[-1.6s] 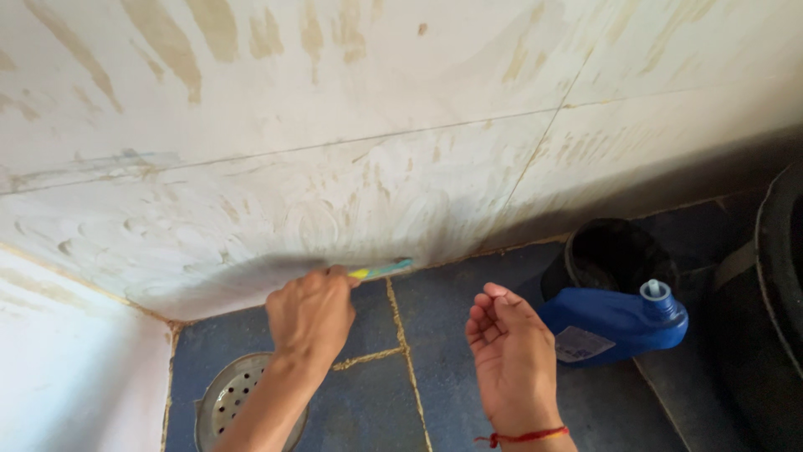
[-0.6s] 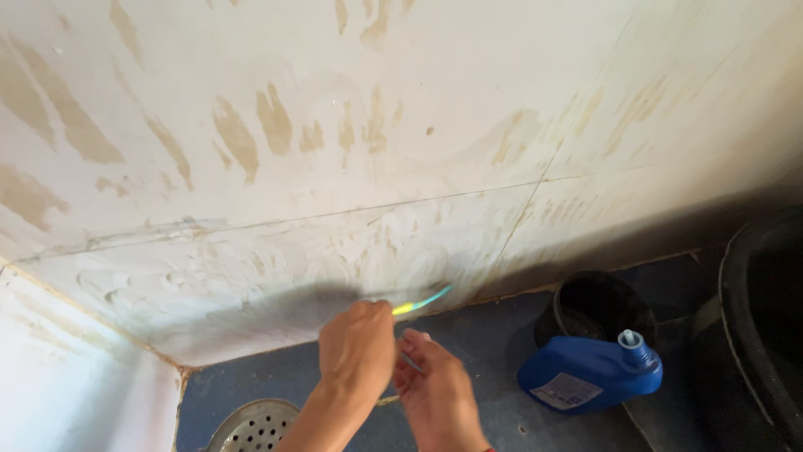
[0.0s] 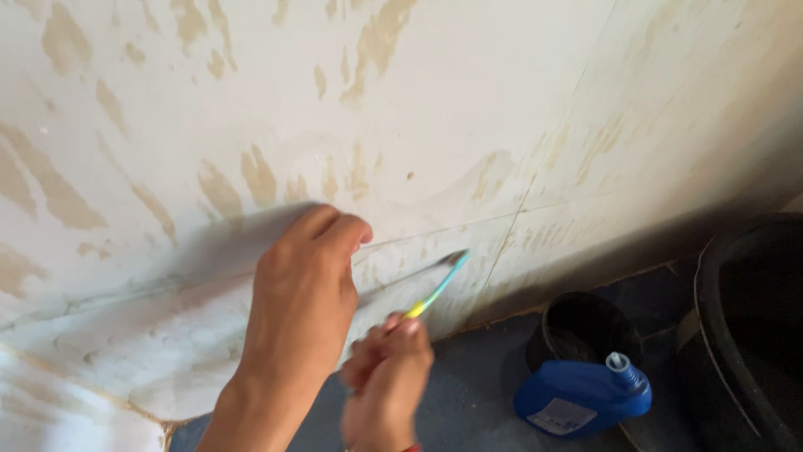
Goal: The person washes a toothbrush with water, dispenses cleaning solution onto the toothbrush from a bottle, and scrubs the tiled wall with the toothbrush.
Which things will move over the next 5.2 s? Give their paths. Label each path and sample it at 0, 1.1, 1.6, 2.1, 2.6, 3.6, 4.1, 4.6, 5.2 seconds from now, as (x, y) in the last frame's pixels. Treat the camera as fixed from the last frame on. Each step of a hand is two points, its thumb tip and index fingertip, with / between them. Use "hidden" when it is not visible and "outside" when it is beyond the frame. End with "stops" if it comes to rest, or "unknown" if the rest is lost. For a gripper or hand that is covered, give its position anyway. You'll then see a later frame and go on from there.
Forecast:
blue and yellow toothbrush: (429, 300) (445, 267) (459, 284) (462, 309) (456, 297) (452, 331) (434, 340) (405, 337) (402, 340)
left hand: (339, 260)/(363, 239) (341, 251)/(355, 243) (379, 279)/(402, 270) (396, 280)/(413, 273) (398, 294)/(422, 271) (387, 313)/(419, 294) (385, 321)/(420, 301) (388, 333)/(424, 296) (372, 322)/(410, 286)
right hand: (412, 325)/(391, 333) (415, 283)/(387, 297) (438, 298)/(415, 314) (443, 310)/(423, 317) (432, 313)/(410, 320) (428, 328)/(422, 337) (407, 342)/(393, 349) (364, 344)/(362, 325) (368, 329)/(344, 322)

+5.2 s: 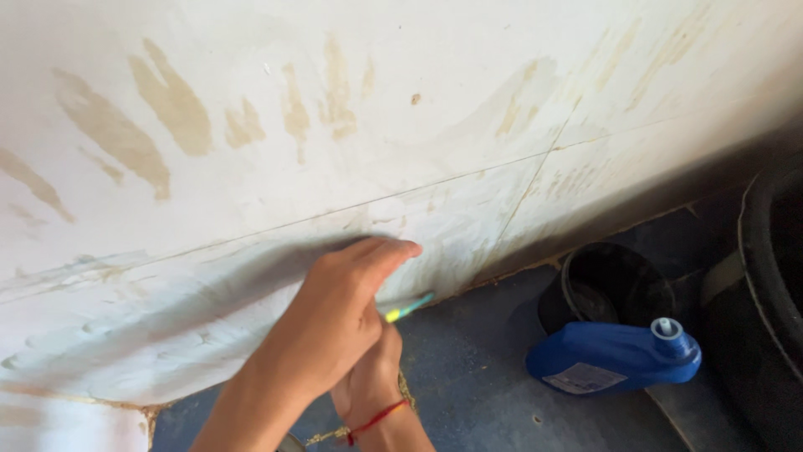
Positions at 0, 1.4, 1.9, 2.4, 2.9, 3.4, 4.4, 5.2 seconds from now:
blue and yellow toothbrush: (404, 311) (392, 322) (385, 283) (397, 269) (409, 255) (451, 277) (468, 251) (461, 281)
left hand: (368, 296)/(415, 246) (325, 256)/(386, 197) (313, 254)/(367, 194) (286, 256)/(346, 195) (293, 242)/(350, 174) (340, 248)/(405, 194) (352, 258)/(414, 204) (377, 269)/(428, 225)
right hand: (363, 301)/(333, 294) (366, 308)/(355, 303) (332, 289)/(320, 285) (330, 301)/(339, 291) (400, 288)/(414, 273) (409, 288)/(406, 294) (417, 265)/(413, 274) (420, 287)/(418, 297)

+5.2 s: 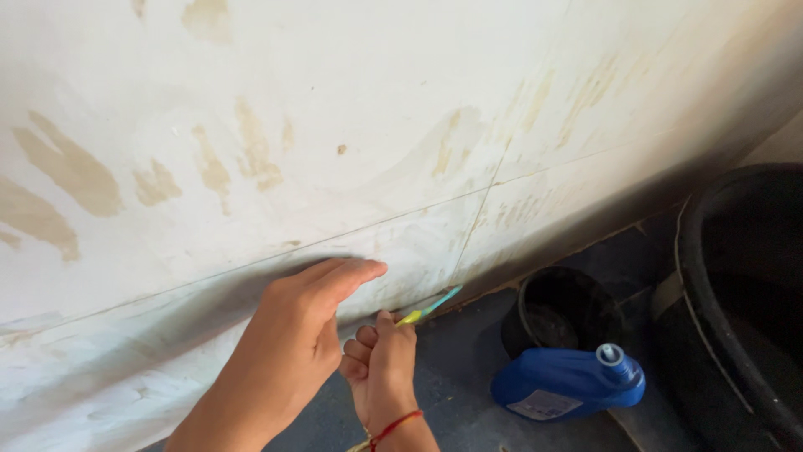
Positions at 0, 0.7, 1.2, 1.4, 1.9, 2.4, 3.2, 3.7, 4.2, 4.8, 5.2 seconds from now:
blue and yellow toothbrush: (423, 311) (407, 300) (373, 324) (399, 329) (378, 338) (340, 366) (347, 341) (352, 319) (356, 332) (369, 289) (364, 324)
left hand: (328, 311)/(377, 264) (312, 324)/(360, 268) (308, 331)/(360, 275) (294, 333)/(349, 276) (297, 338)/(346, 278) (285, 341)/(343, 287) (311, 372)/(299, 388) (330, 342)/(332, 342) (323, 349)/(336, 342) (343, 321)/(336, 320) (327, 345)/(335, 342)
right hand: (383, 319)/(381, 330) (348, 321)/(344, 313) (315, 340)/(337, 338) (357, 334)/(355, 338) (329, 375)/(335, 360) (293, 383)/(287, 402) (304, 352)/(283, 357) (308, 389)/(308, 386) (386, 362)/(371, 374) (455, 299)/(431, 306) (458, 294)/(435, 301)

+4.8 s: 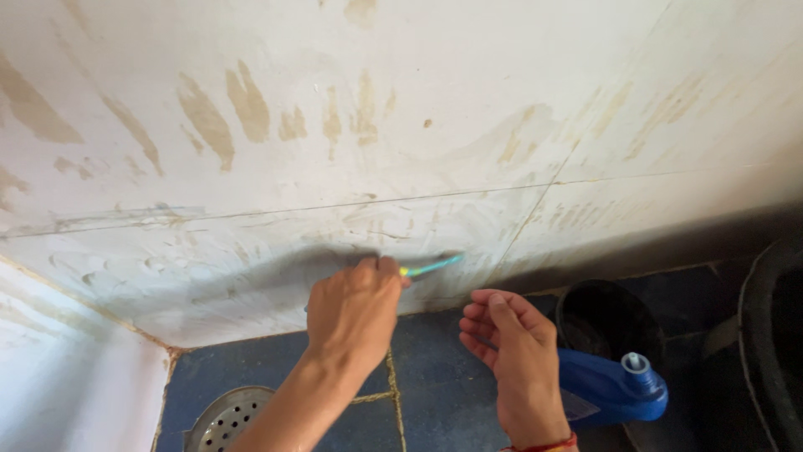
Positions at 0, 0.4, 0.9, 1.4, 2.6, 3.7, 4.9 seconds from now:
blue and yellow toothbrush: (419, 269) (408, 299) (378, 277) (390, 286) (375, 304) (407, 280) (421, 220)
left hand: (390, 290)/(385, 288) (372, 307)/(379, 307) (347, 291)/(334, 301) (357, 298)/(352, 303) (377, 330)/(376, 332) (186, 220)/(198, 270) (194, 232)/(196, 273)
right hand: (496, 297)/(473, 298) (500, 293)/(477, 293) (475, 291)/(454, 292) (471, 295)/(450, 296) (427, 332)/(416, 329) (465, 273)/(447, 271) (489, 219)/(474, 222)

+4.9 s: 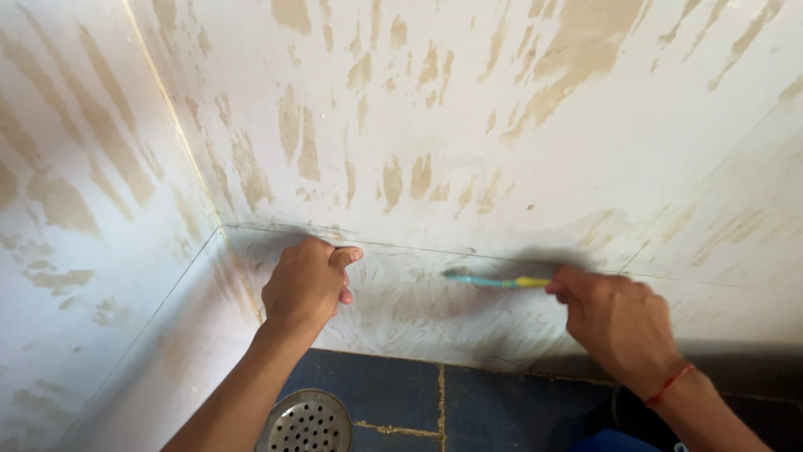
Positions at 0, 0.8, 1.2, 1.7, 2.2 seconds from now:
blue and yellow toothbrush: (507, 284) (510, 290) (485, 280) (471, 272) (423, 270)
left hand: (360, 252)/(351, 279) (357, 254)/(347, 282) (355, 256)/(347, 282) (354, 260)/(341, 285) (353, 258)/(327, 302)
right hand: (564, 297)/(551, 296) (555, 304)/(549, 303) (542, 293)/(535, 290) (527, 287)/(525, 288) (479, 289)/(474, 289)

